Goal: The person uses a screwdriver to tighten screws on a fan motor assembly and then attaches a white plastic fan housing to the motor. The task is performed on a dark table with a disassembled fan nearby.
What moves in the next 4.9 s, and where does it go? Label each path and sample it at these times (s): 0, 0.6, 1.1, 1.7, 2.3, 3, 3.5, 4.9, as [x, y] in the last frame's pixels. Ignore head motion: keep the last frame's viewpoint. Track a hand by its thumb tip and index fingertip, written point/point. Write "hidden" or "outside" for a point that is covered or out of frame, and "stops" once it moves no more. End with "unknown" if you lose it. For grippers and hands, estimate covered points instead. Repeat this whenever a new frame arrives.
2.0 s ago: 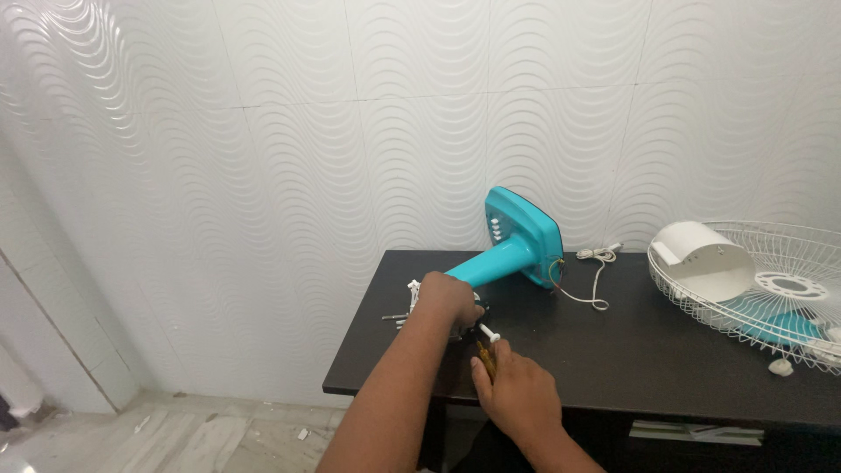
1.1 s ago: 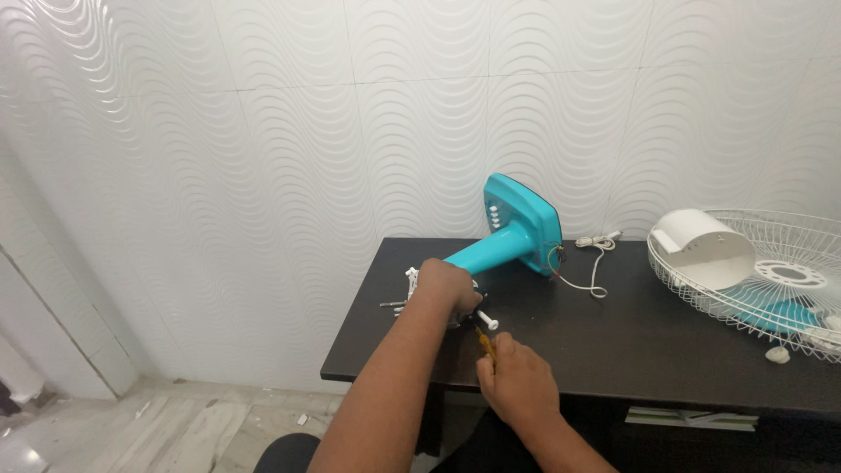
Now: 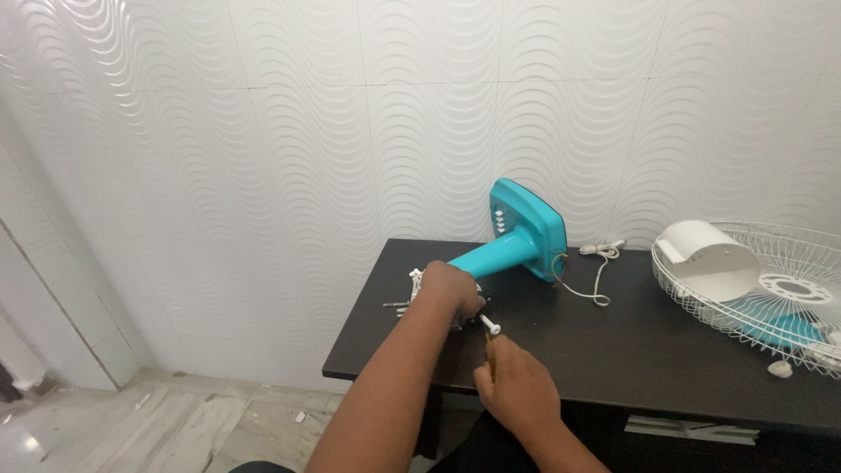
yellow-handled screwdriver: [489, 349] [483, 350] [483, 349] [488, 351] [501, 326] [496, 337] stops
right hand: [488, 368]/[496, 359] [488, 368]/[493, 358] [487, 361]/[490, 343] [485, 358]/[495, 352] [511, 325]/[505, 323] [496, 342]/[502, 336] stops

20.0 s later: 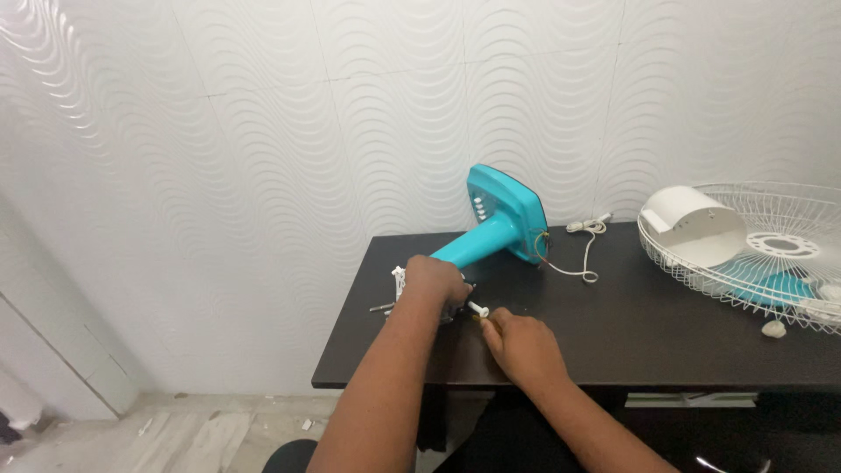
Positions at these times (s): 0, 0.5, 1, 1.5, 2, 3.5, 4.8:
yellow-handled screwdriver: [486, 321] [485, 323] [490, 323] [505, 322] [533, 334] [560, 331] [557, 329]
left hand: [469, 292]/[449, 287] [468, 293]/[451, 288] [455, 258]/[428, 258] [423, 300]/[407, 278] [451, 305]/[433, 287] [543, 338]/[530, 279] [528, 256]/[530, 275]
right hand: [483, 326]/[495, 326] [484, 334]/[492, 315] [490, 335]/[495, 316] [506, 328]/[513, 321] [536, 341]/[535, 348] [557, 341]/[559, 322] [562, 344]/[561, 333]

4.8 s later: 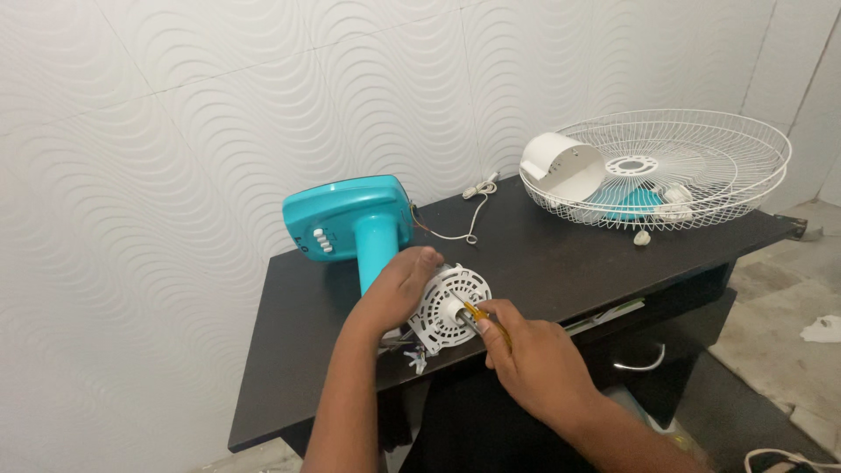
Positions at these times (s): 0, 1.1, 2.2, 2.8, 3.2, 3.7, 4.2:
left hand: [429, 247]/[438, 263] [449, 256]/[458, 268] [451, 253]/[452, 266] [450, 256]/[450, 258] [449, 258]/[449, 256] [447, 257]/[448, 255] [445, 257]/[449, 263]
right hand: [484, 327]/[481, 314] [472, 334]/[479, 320] [480, 323]/[491, 309] [476, 327]/[474, 305] [474, 323]/[470, 303] [470, 309]/[466, 313] [471, 304]/[467, 308]

